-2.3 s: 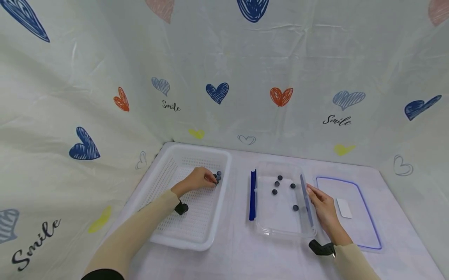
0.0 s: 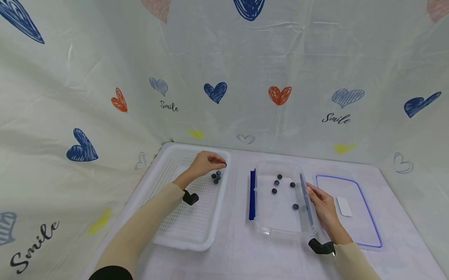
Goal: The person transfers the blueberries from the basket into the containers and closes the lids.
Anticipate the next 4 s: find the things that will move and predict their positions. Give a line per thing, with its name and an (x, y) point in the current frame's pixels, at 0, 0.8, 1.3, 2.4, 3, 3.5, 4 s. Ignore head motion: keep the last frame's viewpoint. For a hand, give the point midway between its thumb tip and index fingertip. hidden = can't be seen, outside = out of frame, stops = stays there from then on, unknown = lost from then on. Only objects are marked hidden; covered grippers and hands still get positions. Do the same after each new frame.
blueberry: (225, 165) (239, 162) (249, 162) (261, 161) (266, 165) (270, 168) (270, 170)
left hand: (222, 166) (236, 163) (247, 164) (259, 162) (265, 164) (268, 168) (269, 170)

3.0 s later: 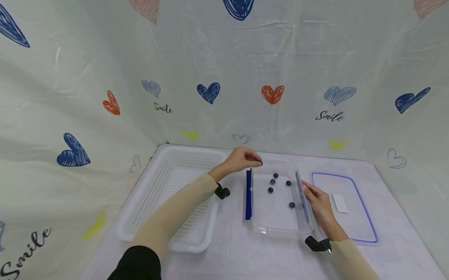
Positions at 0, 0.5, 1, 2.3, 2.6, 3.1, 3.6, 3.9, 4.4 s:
blueberry: (261, 164) (264, 167) (265, 169) (266, 182) stops
left hand: (260, 164) (263, 167) (264, 169) (255, 163) (250, 160) (245, 156) (236, 153) (232, 152) (223, 154)

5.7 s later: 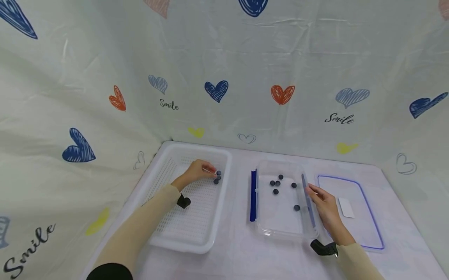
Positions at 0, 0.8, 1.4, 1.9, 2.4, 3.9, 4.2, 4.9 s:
blueberry: (219, 177) (219, 177) (219, 177) (219, 178) (214, 177) (222, 159) (229, 158) (240, 155)
left hand: (213, 175) (214, 183) (215, 185) (214, 184) (211, 181) (218, 160) (225, 158) (236, 155)

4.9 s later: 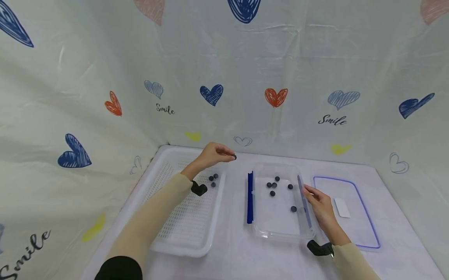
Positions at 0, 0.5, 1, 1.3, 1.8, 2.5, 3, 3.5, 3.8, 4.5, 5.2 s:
blueberry: (235, 157) (243, 157) (252, 160) (255, 162) (262, 166) (265, 171) (269, 190) stops
left hand: (232, 158) (240, 158) (249, 161) (253, 162) (259, 166) (264, 172) (262, 172) (255, 163) (248, 159) (230, 153) (215, 159)

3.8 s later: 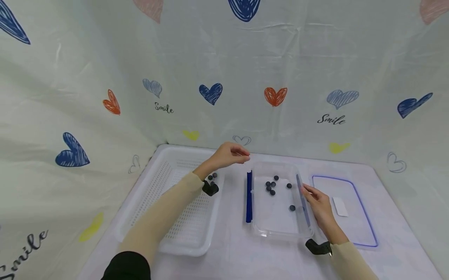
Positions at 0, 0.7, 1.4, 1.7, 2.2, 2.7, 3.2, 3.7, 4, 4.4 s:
left hand: (247, 158) (229, 153) (214, 158) (209, 166) (207, 176) (208, 182) stops

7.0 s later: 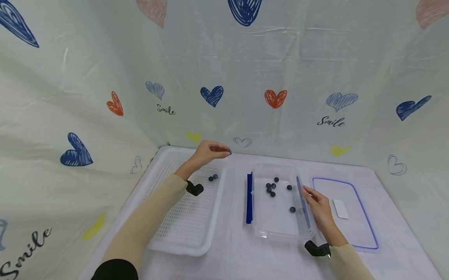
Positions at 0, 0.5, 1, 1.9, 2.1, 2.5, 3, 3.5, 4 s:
blueberry: (230, 152) (241, 154) (249, 156) (260, 165) (263, 167) (264, 169) (264, 196) stops
left hand: (227, 153) (238, 155) (246, 156) (258, 166) (260, 168) (262, 170) (261, 172) (255, 167) (246, 161)

